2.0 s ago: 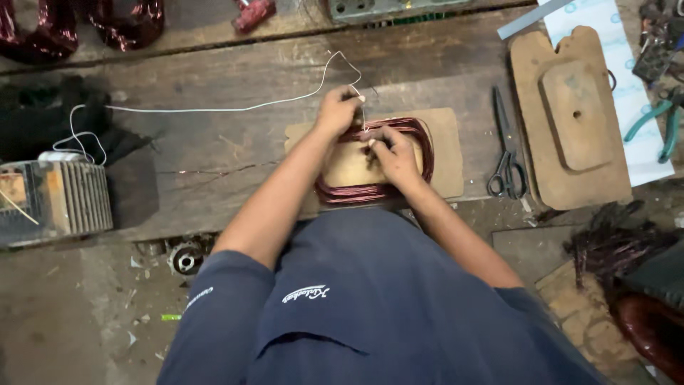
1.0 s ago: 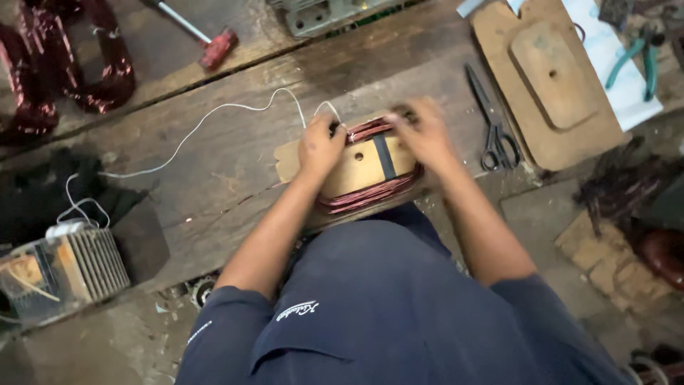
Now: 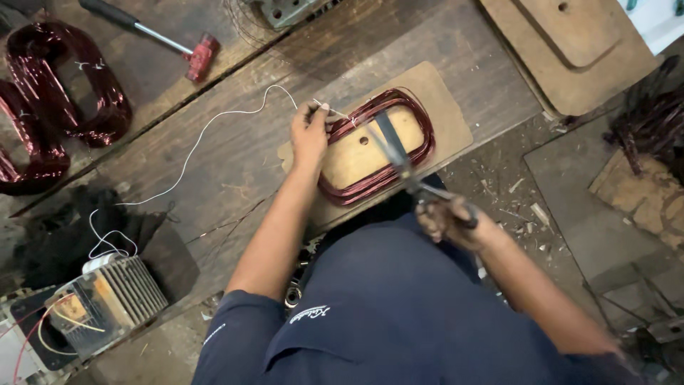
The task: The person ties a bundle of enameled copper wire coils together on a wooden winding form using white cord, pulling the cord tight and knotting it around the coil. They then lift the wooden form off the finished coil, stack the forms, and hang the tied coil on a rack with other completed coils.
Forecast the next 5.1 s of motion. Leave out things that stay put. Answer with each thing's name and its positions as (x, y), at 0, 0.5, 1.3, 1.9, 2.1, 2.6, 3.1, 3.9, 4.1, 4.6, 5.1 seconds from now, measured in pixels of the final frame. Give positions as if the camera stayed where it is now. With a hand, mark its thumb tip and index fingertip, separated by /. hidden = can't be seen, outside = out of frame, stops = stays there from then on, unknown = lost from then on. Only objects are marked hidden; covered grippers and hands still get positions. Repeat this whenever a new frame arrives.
black scissors: (408, 178) (372, 162) (366, 130) (454, 32) (469, 44) stops
white cord: (207, 126) (207, 125) (205, 125) (187, 144) (180, 150) (183, 154) (209, 135) stops
left hand: (325, 105)/(326, 108) (324, 109)/(327, 113) (322, 118)/(328, 120) (321, 151)/(325, 155) (326, 168)/(321, 165) (283, 368)/outside (348, 153)/(334, 137) (324, 164)/(308, 158) (323, 166)/(308, 159) (324, 162)/(307, 145) (325, 165)/(310, 156)
right hand: (466, 205)/(422, 202) (407, 161)/(378, 191) (401, 137)/(370, 166) (444, 92)/(438, 59) (328, 160)/(287, 150) (316, 70)/(295, 65) (412, 106)/(398, 81) (413, 112)/(408, 97) (410, 113)/(409, 98) (404, 113)/(393, 91) (406, 115)/(399, 98)

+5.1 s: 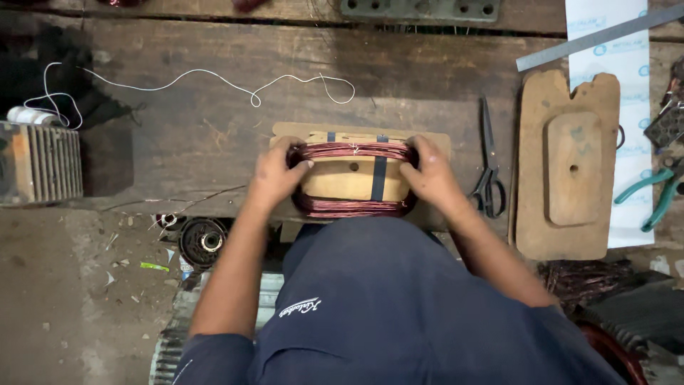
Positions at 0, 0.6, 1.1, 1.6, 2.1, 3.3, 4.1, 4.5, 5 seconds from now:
copper wire coil: (354, 180) (355, 181) (305, 188) (180, 170) (111, 83) outside (291, 48) (276, 48) (272, 46)
left hand: (310, 162)/(302, 145) (299, 180)/(306, 164) (235, 194)/(233, 181) (107, 126)/(117, 96) outside outside outside outside outside
right hand: (405, 164)/(408, 146) (396, 160)/(391, 143) (360, 151)/(334, 133) (273, 180)/(252, 162) (222, 139)/(210, 110) (191, 66)/(187, 40) (280, 112)/(289, 93) (272, 112)/(281, 91) (270, 111)/(274, 89)

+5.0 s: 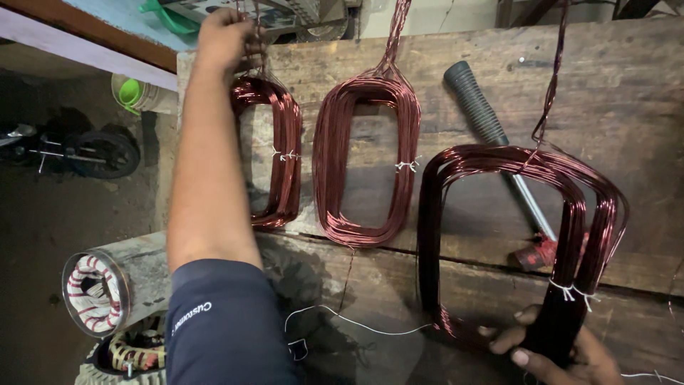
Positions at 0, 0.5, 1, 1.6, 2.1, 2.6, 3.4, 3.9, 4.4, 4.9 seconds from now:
copper wire coil: (513, 246) (509, 250) (505, 250) (501, 255) (491, 241) (352, 130) (296, 102) (297, 107) (292, 110) (270, 104)
left hand: (253, 22)/(253, 20) (242, 29)/(247, 29) (240, 31)/(244, 31) (261, 15)/(252, 7) (246, 14)/outside (228, 175)/(258, 144) (239, 116)/(224, 95) (236, 127)/(217, 109) (243, 116)/(191, 94) outside/(652, 345)
right hand: (522, 354)/(523, 316) (515, 350)/(518, 315) (517, 354)/(519, 318) (513, 354)/(515, 316) (510, 349)/(517, 313) (349, 263)/(348, 222) (268, 187)/(280, 171) (275, 193)/(303, 163) (293, 284)/(295, 229) outside

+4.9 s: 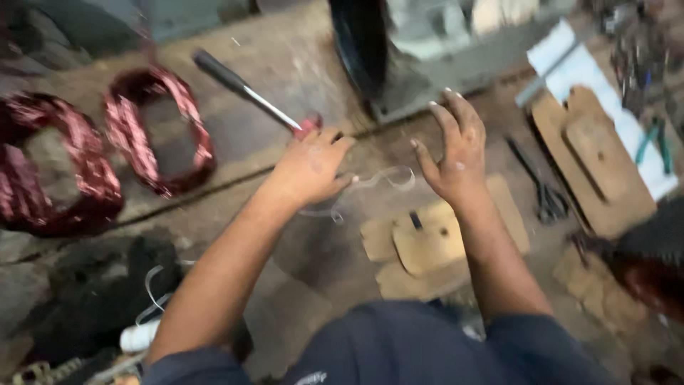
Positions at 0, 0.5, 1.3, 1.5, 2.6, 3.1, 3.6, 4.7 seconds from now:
left hand: (351, 183)/(347, 143) (391, 281)/(364, 245) (415, 284)/(389, 263) (416, 287)/(391, 265) (383, 281)/(368, 264) (402, 279)/(382, 261) (417, 290)/(393, 270) (410, 288)/(388, 270)
right hand: (417, 143)/(434, 104) (471, 240)/(475, 207) (477, 258)/(480, 230) (481, 260)/(485, 231) (472, 255)/(468, 225) (477, 250)/(474, 223) (491, 257)/(486, 231) (486, 255)/(481, 231)

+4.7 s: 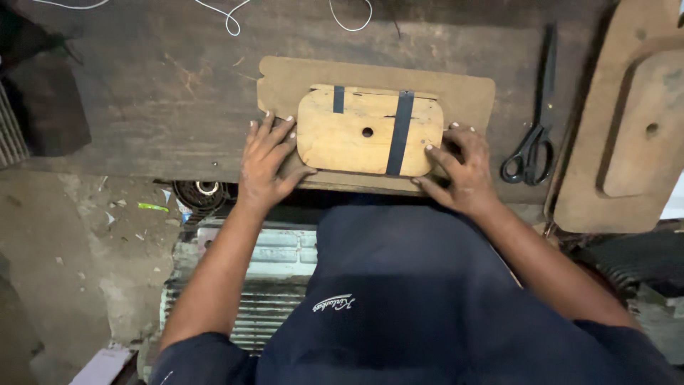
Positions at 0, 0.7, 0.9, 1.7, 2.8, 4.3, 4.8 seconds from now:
wooden winding form with black tape: (369, 132) (357, 123) stops
wooden winding form with blue writing: (639, 128) (639, 128) (639, 128) (478, 143) (341, 149) (367, 130) (366, 128)
left hand: (314, 171)/(297, 139) (406, 128)/(413, 87) (566, 66)/outside (361, 109)/(317, 87) (279, 167)/(224, 166) (270, 178)/(254, 167) (271, 177)/(254, 166)
right hand: (419, 179)/(429, 149) (577, 229)/(625, 235) (583, 213)/(619, 216) (557, 172)/(593, 149) (431, 144)/(503, 91) (471, 135)/(506, 95) (470, 134)/(510, 94)

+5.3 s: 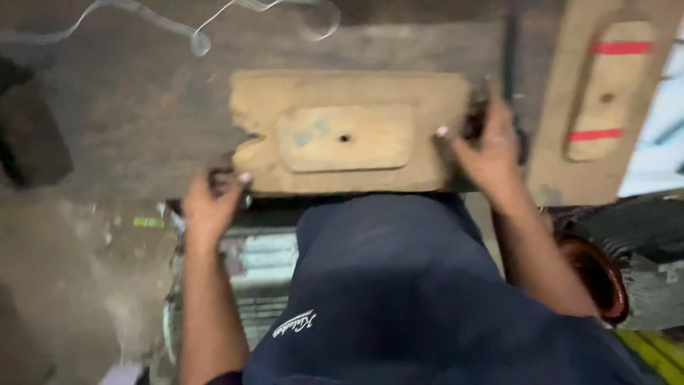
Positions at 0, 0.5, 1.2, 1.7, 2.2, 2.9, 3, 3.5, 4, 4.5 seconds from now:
wooden winding form with red tape: (606, 98) (606, 98) (567, 124) (470, 143) (373, 135) (345, 136) stops
left hand: (246, 179)/(226, 174) (518, 80)/(520, 31) (532, 26)/outside (367, 154)/(336, 129) (315, 178)/(256, 173) (269, 175)/(231, 165) (253, 176)/(227, 157) (261, 176)/(236, 155) stops
right hand: (442, 131)/(488, 80) (559, 186)/(554, 188) (544, 210)/(541, 198) (565, 160)/(554, 129) (448, 114)/(508, 54) (435, 127)/(483, 87) (443, 134)/(479, 99) (452, 141)/(480, 106) stops

